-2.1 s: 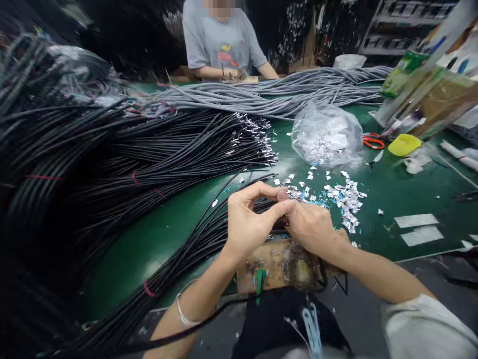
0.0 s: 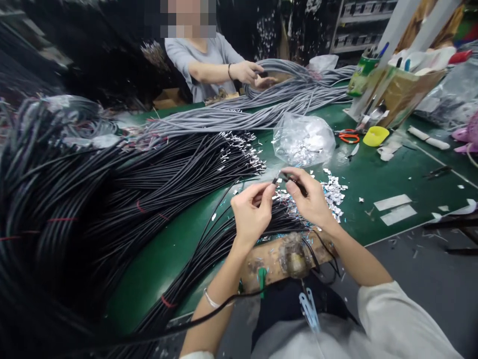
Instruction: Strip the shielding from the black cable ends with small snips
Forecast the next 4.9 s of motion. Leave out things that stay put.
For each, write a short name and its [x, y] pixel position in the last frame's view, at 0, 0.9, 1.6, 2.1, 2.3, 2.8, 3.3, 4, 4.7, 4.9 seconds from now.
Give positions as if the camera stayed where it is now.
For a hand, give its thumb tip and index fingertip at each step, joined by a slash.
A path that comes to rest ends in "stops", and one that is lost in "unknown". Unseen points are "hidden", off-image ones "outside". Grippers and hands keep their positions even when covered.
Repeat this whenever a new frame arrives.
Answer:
small dark thread snips: [294, 182] [298, 192] [305, 188] [302, 202] [298, 196] [304, 187] [304, 187] [302, 184] [303, 197] [302, 192]
left hand: [274, 188]/[276, 188] [275, 189]/[280, 200] [278, 192]/[280, 190] [277, 193]/[274, 209] [271, 186]/[276, 200] [276, 191]/[280, 188] [281, 196]/[281, 198] [285, 200]/[278, 203] [276, 195]/[278, 188] [273, 195]/[275, 188]
right hand: [285, 185]/[280, 171] [286, 189]/[279, 185] [288, 188]/[282, 185] [290, 197]/[278, 195] [297, 188]/[283, 183] [285, 186]/[283, 184] [283, 188]/[288, 192] [292, 178]/[279, 192] [285, 196]/[287, 197] [289, 191]/[280, 181]

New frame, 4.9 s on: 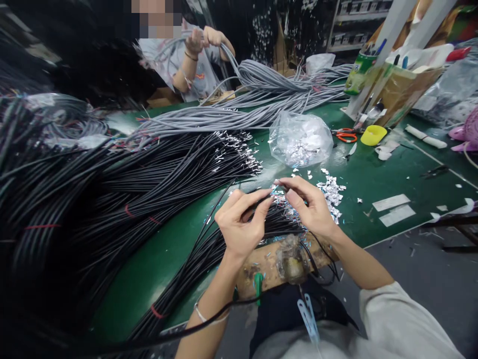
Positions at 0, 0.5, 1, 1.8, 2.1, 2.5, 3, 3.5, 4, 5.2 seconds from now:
small dark thread snips: [300, 194] [298, 201] [299, 200] [306, 195] [303, 185] [336, 168] [310, 185] [310, 194] [302, 186] [300, 198]
left hand: [269, 198]/[270, 191] [268, 200]/[271, 192] [270, 200]/[273, 192] [269, 197]/[272, 205] [276, 198]/[278, 203] [277, 198]/[278, 206] [281, 197]/[282, 217] [279, 199]/[277, 202] [267, 201]/[263, 202] [266, 191]/[268, 216]
right hand: [286, 193]/[276, 183] [282, 199]/[268, 197] [283, 197]/[272, 193] [284, 198]/[285, 191] [288, 194]/[285, 198] [315, 169]/[309, 177] [291, 186]/[295, 191] [287, 193]/[285, 191] [286, 188]/[279, 179] [285, 197]/[277, 190]

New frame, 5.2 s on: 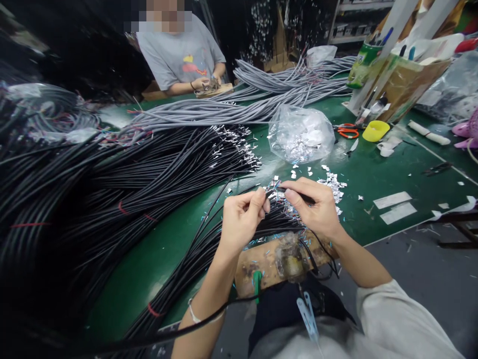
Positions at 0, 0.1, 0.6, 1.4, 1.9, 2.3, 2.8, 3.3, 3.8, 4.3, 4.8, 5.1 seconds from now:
small dark thread snips: [301, 196] [301, 196] [313, 189] [300, 183] [310, 181] [311, 183] [308, 198] [311, 188] [314, 188] [295, 227] [312, 196] [308, 196]
left hand: [266, 188]/[267, 214] [267, 188]/[265, 219] [276, 197]/[275, 203] [276, 193]/[276, 199] [278, 193]/[276, 213] [273, 193]/[274, 209] [271, 191]/[270, 212] [274, 192]/[275, 204] [276, 196]/[275, 200] [273, 192]/[273, 201] [278, 197]/[276, 202] [275, 194]/[273, 203]
right hand: [286, 195]/[276, 188] [285, 194]/[275, 190] [282, 194]/[286, 191] [285, 197]/[283, 195] [295, 175]/[299, 180] [287, 184]/[285, 187] [288, 193]/[282, 188] [287, 187]/[285, 190] [288, 189]/[285, 189] [285, 205]/[278, 199] [292, 189]/[285, 185] [288, 190]/[283, 188]

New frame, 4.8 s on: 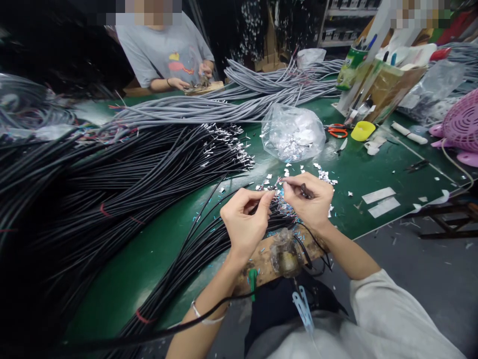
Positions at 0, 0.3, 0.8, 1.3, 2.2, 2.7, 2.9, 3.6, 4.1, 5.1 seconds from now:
small dark thread snips: [305, 191] [302, 191] [304, 191] [309, 177] [310, 179] [271, 194] [274, 187] [284, 193] [277, 192] [282, 190]
left hand: [273, 193]/[271, 198] [270, 190]/[268, 199] [272, 193]/[270, 199] [271, 188]/[271, 201] [230, 180]/[233, 180] [244, 180]/[245, 173] [250, 186]/[245, 165] [249, 190]/[257, 197] [248, 190]/[257, 193] [259, 194]/[256, 196]
right hand: [286, 185]/[280, 182] [282, 186]/[277, 184] [284, 186]/[279, 184] [282, 182]/[279, 180] [293, 174]/[289, 179] [264, 195]/[261, 198] [261, 191]/[262, 177] [268, 193]/[259, 179] [264, 191]/[256, 183] [264, 193]/[262, 182]

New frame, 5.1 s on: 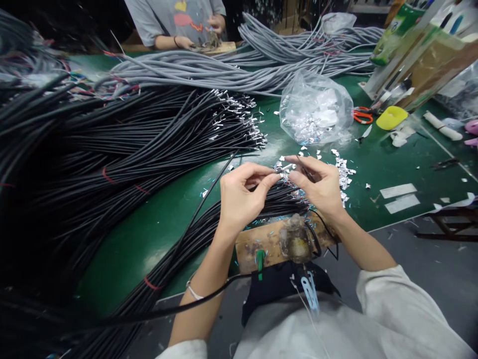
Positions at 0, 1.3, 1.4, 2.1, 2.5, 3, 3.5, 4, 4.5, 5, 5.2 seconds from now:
small dark thread snips: [306, 174] [315, 173] [315, 173] [307, 176] [303, 176] [305, 177] [307, 177] [317, 171] [306, 170] [306, 182] [314, 169]
left hand: [279, 175]/[274, 177] [285, 179]/[280, 182] [284, 180]/[281, 184] [275, 176]/[274, 178] [273, 176]/[270, 177] [273, 176]/[270, 179] [277, 176]/[275, 180] [283, 181]/[280, 192] [283, 180]/[280, 192] [279, 178]/[270, 201] [282, 180]/[278, 190]
right hand: [285, 174]/[282, 162] [289, 170]/[287, 169] [289, 171]/[287, 170] [280, 181]/[285, 184] [288, 174]/[277, 170] [288, 175]/[276, 171] [290, 173]/[280, 169] [286, 178]/[291, 174] [292, 163]/[296, 173] [284, 183]/[285, 180] [285, 178]/[292, 180]

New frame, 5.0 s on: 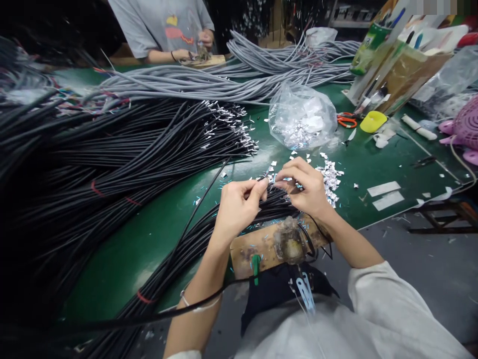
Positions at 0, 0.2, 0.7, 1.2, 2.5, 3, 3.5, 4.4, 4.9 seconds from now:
small dark thread snips: [294, 184] [301, 172] [312, 165] [306, 179] [301, 176] [291, 172] [295, 185] stops
left hand: [269, 182]/[262, 205] [271, 184]/[269, 194] [270, 181]/[267, 203] [271, 182]/[272, 183] [268, 181]/[266, 186] [262, 184]/[261, 184] [259, 183]/[260, 188] [258, 184]/[261, 189] [259, 176]/[262, 200]
right hand: [273, 186]/[275, 184] [274, 182]/[282, 183] [298, 159]/[298, 164] [284, 174]/[284, 172] [281, 175]/[277, 165] [280, 174]/[270, 169] [278, 182]/[266, 181] [278, 181]/[266, 180] [280, 179]/[272, 178]

